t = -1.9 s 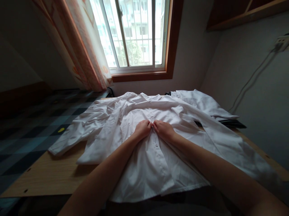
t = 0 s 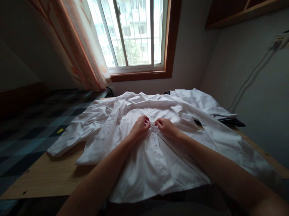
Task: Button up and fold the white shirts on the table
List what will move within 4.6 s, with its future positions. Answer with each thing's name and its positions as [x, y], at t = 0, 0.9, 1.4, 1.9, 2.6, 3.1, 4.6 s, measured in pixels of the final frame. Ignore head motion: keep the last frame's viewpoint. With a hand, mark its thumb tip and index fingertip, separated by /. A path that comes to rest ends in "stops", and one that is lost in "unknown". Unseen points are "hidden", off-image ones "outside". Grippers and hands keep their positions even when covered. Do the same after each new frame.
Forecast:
white button-up shirt: [154, 136] [156, 134] [155, 127] [155, 121] stops
left hand: [148, 123]/[150, 121] [154, 125]/[155, 120] [152, 120]/[153, 115] [152, 116]/[154, 111] [155, 127]/[153, 131] [155, 133]/[152, 133] [156, 133]/[153, 134]
right hand: [156, 123]/[156, 127] [158, 133]/[162, 133] [167, 135]/[167, 132] [162, 128]/[162, 126] [160, 128]/[160, 126] [160, 127]/[161, 128] [159, 129]/[162, 132]

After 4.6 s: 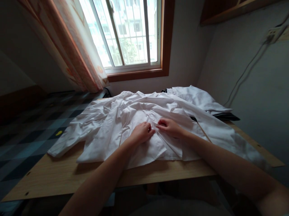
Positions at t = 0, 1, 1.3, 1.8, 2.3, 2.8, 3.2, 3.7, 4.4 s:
right hand: [157, 127]/[159, 129] [157, 128]/[155, 128] [157, 129]/[155, 130] stops

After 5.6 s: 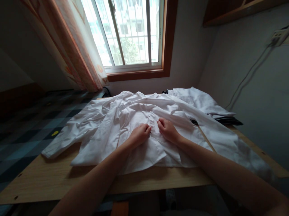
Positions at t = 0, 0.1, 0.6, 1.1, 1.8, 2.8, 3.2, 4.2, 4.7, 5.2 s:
white button-up shirt: [153, 122] [153, 122] [153, 122] [153, 121] [153, 122] [153, 126] [152, 127] [154, 145] stops
left hand: [151, 127]/[149, 133] [152, 127]/[150, 133] [152, 127]/[151, 132] [152, 127]/[152, 132] [153, 129]/[153, 131] [135, 170]/[141, 148] [117, 173]/[126, 152] outside/[111, 197] [151, 123]/[148, 117] [135, 131]/[132, 124]
right hand: [157, 123]/[159, 128] [157, 122]/[160, 129] [153, 128]/[154, 130] [155, 126]/[158, 131] [156, 126]/[158, 133] [164, 157]/[158, 153] [181, 160]/[173, 152] [204, 174]/[198, 171] [152, 121]/[153, 116] [168, 124]/[168, 117]

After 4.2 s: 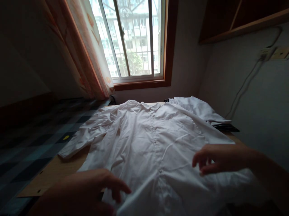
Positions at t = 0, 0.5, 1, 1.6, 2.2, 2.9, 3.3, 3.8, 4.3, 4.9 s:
white button-up shirt: [157, 147] [156, 147] [156, 148] [159, 154] [159, 154] [158, 153] [160, 160] [161, 165] [160, 160] [159, 158]
left hand: [116, 204]/[122, 190] [154, 128]/[152, 124] [140, 136]/[137, 130] [143, 150]/[139, 141] [150, 128]/[147, 123] [138, 124]/[134, 121] [144, 135]/[145, 129] [148, 133]/[149, 129] [150, 127]/[146, 121] [148, 123]/[141, 119]
right hand: [202, 173]/[196, 171] [155, 127]/[156, 122] [170, 130]/[170, 124] [175, 141]/[177, 135] [158, 128]/[157, 123] [168, 121]/[170, 117] [168, 131]/[166, 125] [159, 136]/[159, 130] [156, 129]/[155, 124] [156, 125]/[157, 120]

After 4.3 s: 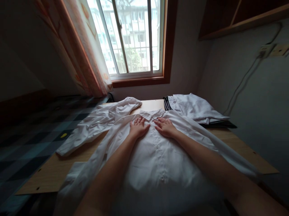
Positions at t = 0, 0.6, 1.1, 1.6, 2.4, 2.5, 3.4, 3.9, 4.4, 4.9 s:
left hand: [149, 124]/[145, 119] [147, 121]/[140, 116] [147, 121]/[144, 112] [147, 121]/[147, 117] [148, 117]/[145, 113] [148, 117]/[145, 113] [149, 117]/[145, 113] [149, 117]/[145, 114] [149, 117]/[145, 113] [145, 116]/[144, 111]
right hand: [155, 126]/[154, 121] [155, 122]/[156, 118] [156, 123]/[156, 118] [156, 122]/[156, 118] [156, 123]/[156, 118] [156, 122]/[156, 118] [154, 117]/[155, 113] [157, 114]/[159, 110] [156, 115]/[156, 112] [152, 120]/[154, 115]

